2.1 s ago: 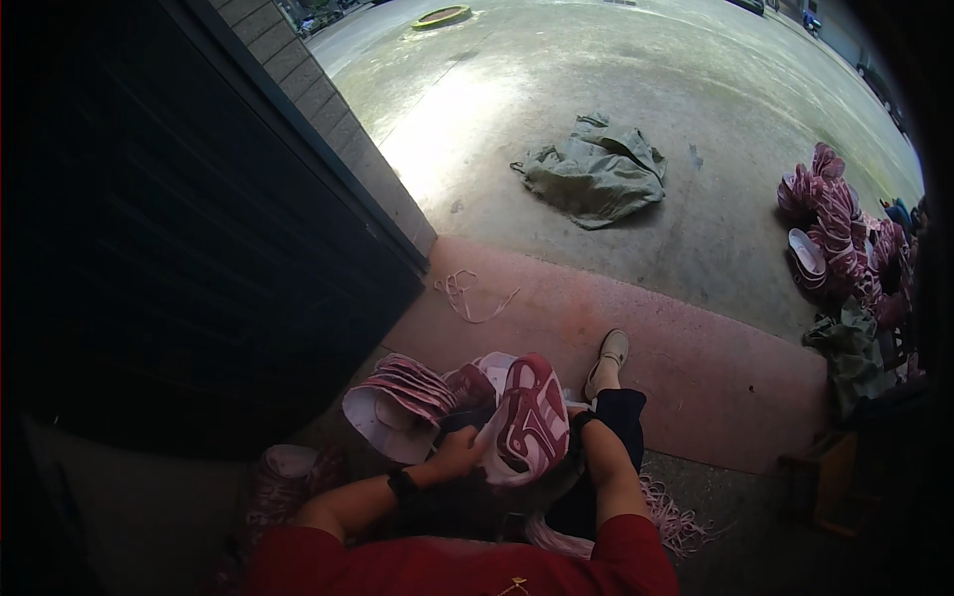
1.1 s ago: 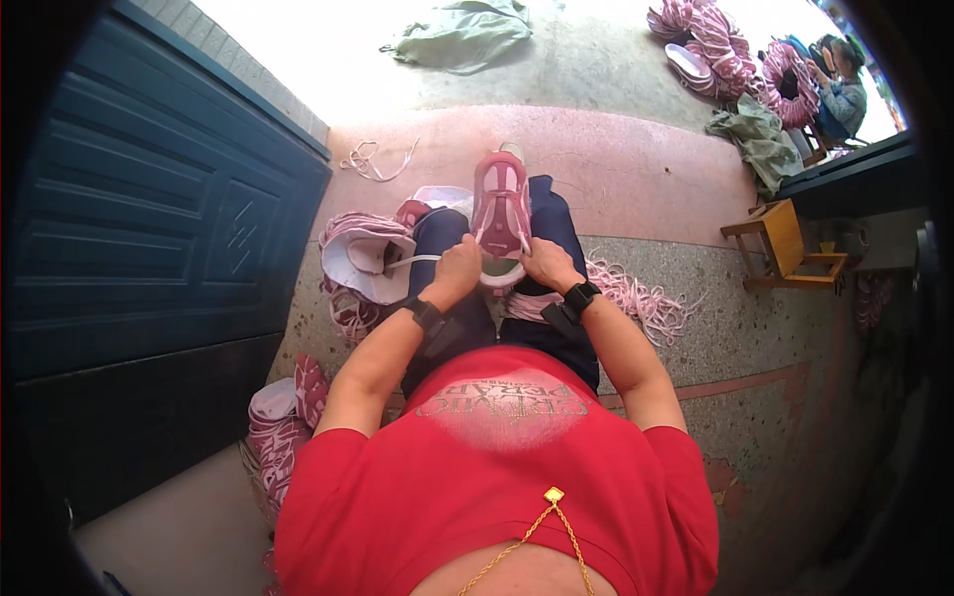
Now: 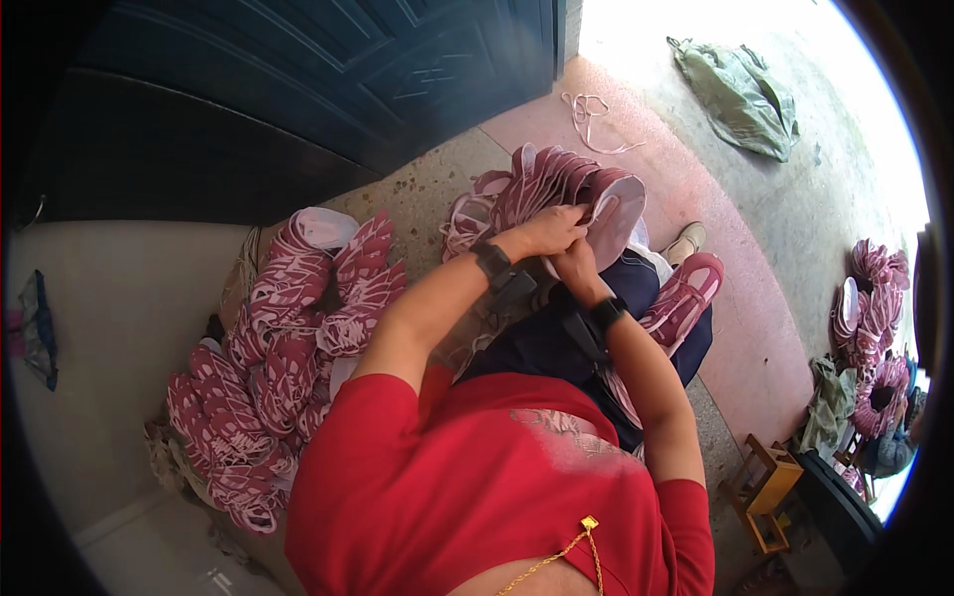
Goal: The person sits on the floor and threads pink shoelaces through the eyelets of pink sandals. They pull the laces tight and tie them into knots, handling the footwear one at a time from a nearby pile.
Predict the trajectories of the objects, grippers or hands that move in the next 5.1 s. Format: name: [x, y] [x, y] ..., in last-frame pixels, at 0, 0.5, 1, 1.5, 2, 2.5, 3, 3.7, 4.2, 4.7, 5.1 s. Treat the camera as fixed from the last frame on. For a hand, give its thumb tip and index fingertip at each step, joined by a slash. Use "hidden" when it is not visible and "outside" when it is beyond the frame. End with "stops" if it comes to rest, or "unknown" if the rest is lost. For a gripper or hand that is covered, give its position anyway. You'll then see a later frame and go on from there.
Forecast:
pink and maroon shoe upper: [678, 308] [678, 308] [678, 308] [678, 308] [678, 308] [678, 308] [678, 308] [673, 300] [676, 310] [660, 306] [657, 305]
nested stack of pink shoe uppers: [566, 201] [564, 215] [566, 220] [593, 233] stops
pale pink shoelace: hidden hidden hidden hidden hidden [656, 386] [651, 346] [661, 333] [694, 306] [688, 293] [685, 288]
left hand: [579, 226]/[584, 212] [514, 170]/[490, 163] [490, 187]/[489, 180] [478, 188]/[479, 179] [620, 387]/[624, 383] [649, 387]/[647, 382] [655, 339]/[649, 337] [646, 333]/[655, 328] [648, 351]/[656, 346] [678, 286]/[683, 283] [677, 288]/[685, 279]
right hand: [543, 247]/[554, 232] [551, 243]/[549, 242] [551, 247]/[551, 246] [709, 404]/[707, 398] [638, 410]/[639, 408] [656, 397]/[663, 381] [665, 351]/[656, 350] [658, 335]/[663, 339] [695, 316]/[687, 313] [690, 304]/[687, 305] [684, 295]/[678, 297]

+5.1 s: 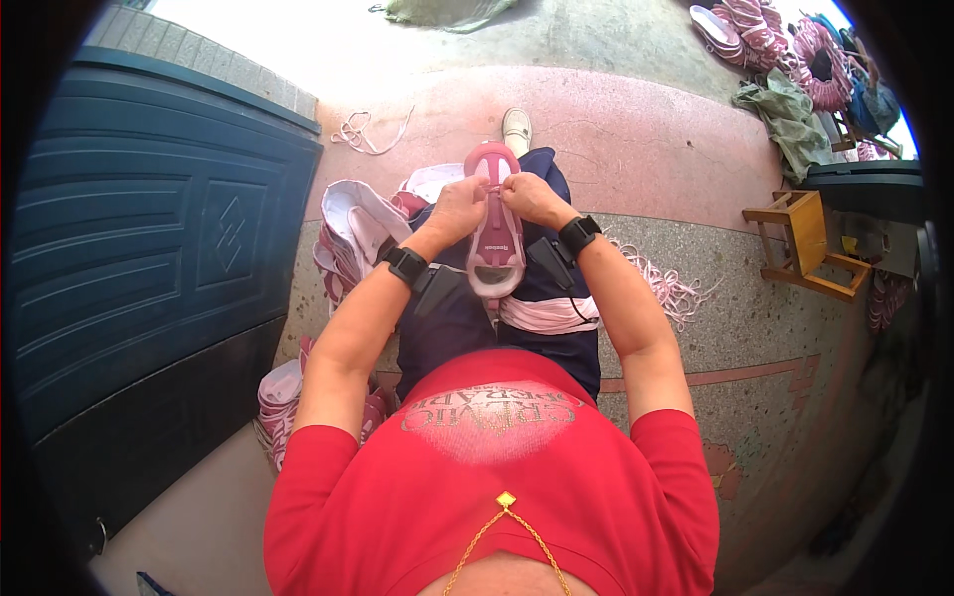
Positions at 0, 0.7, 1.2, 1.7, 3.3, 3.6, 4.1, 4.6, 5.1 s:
pale pink shoelace: [495, 186] [486, 179] [485, 195] [500, 213] [510, 191] [506, 190] [505, 190] [502, 192] [508, 186]
left hand: [482, 197]/[486, 181] [472, 192]/[477, 170] [410, 192]/[406, 187] [113, 389]/[115, 381] [505, 193]/[508, 195] [501, 195]/[504, 198] [502, 198]/[504, 201] [497, 195]/[495, 188] [492, 198]/[485, 198]
right hand: [501, 192]/[504, 196] [494, 187]/[494, 178] [527, 204]/[530, 186] [815, 331]/[813, 333] [524, 218]/[521, 214] [519, 194]/[520, 196] [515, 189]/[516, 189] [509, 209]/[516, 198] [531, 212]/[521, 194]

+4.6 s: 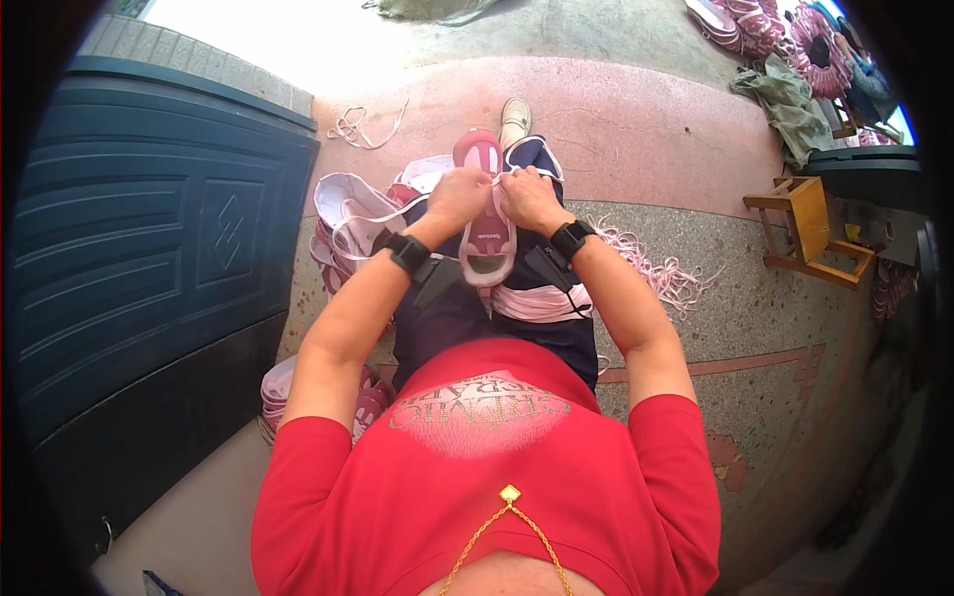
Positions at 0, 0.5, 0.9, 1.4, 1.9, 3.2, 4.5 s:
pale pink shoelace: [495, 180] [500, 174] [495, 179] [492, 185] [512, 199] [472, 172] [474, 178]
left hand: [489, 183]/[487, 177] [485, 187]/[478, 187] [494, 192]/[485, 190] [473, 271]/[472, 277] [422, 209]/[427, 209] [462, 188]/[459, 190] [473, 198]/[470, 187]
right hand: [502, 197]/[509, 186] [524, 199]/[514, 182] [500, 201]/[502, 189] [511, 269]/[498, 257] [816, 344]/[816, 337] [487, 173]/[493, 175] [482, 192]/[489, 197]

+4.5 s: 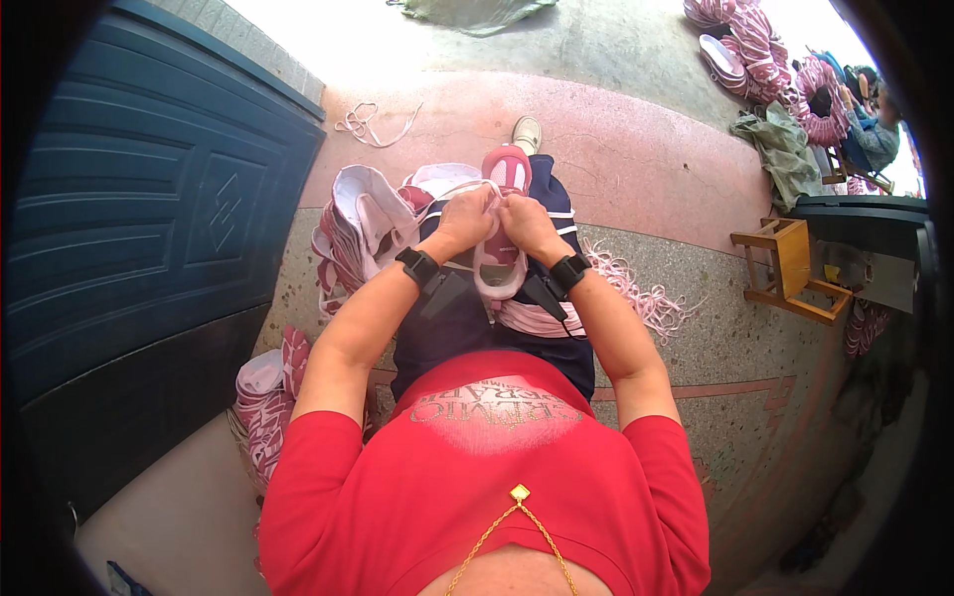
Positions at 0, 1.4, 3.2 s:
pale pink shoelace: [495, 189] [531, 212] hidden
left hand: [492, 210]/[490, 198] [571, 289]/[579, 289] [512, 191]/[504, 183]
right hand: [502, 204]/[506, 210] [570, 206]/[559, 216] unknown

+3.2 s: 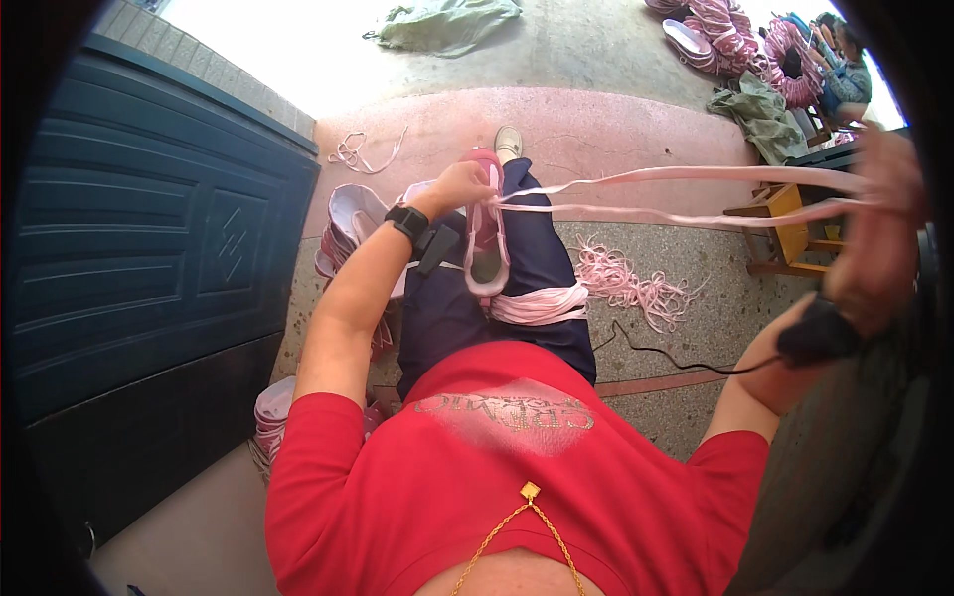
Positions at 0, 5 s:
left hand: [489, 192]/[482, 186] [465, 182]/[460, 191]

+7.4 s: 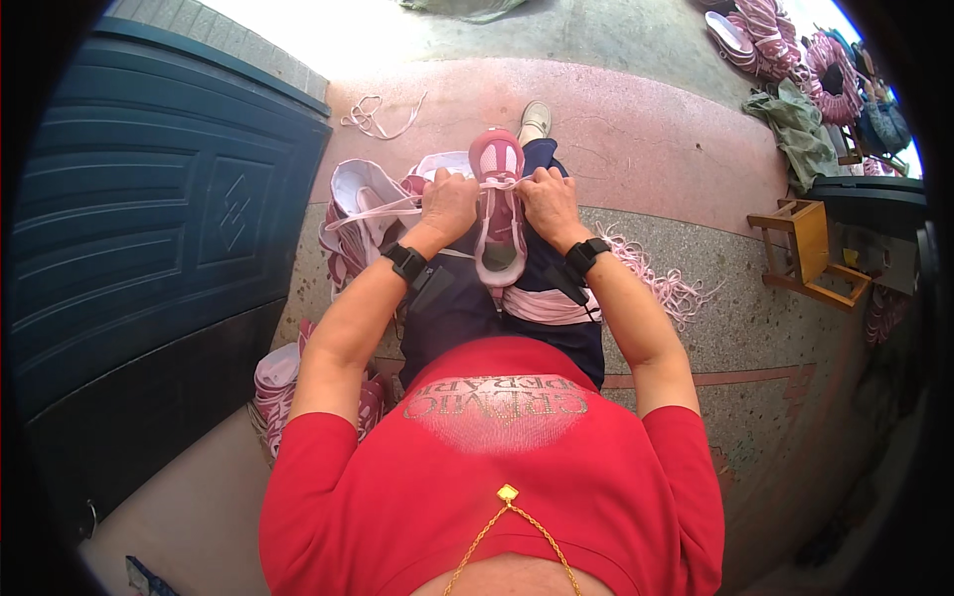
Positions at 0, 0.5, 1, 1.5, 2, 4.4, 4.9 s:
pale pink shoelace: [496, 185] [497, 186] [525, 180] [528, 175] [519, 195] [501, 194] [500, 188]
left hand: [475, 191]/[469, 194] [487, 209]/[480, 200] [509, 185]/[507, 178] [530, 163]/[522, 160] [468, 161]/[468, 150] [242, 144]/[239, 150] [478, 202]/[483, 206]
right hand: [519, 193]/[521, 192] [516, 202]/[524, 200] [518, 198]/[519, 196] [573, 179]/[563, 176] unknown

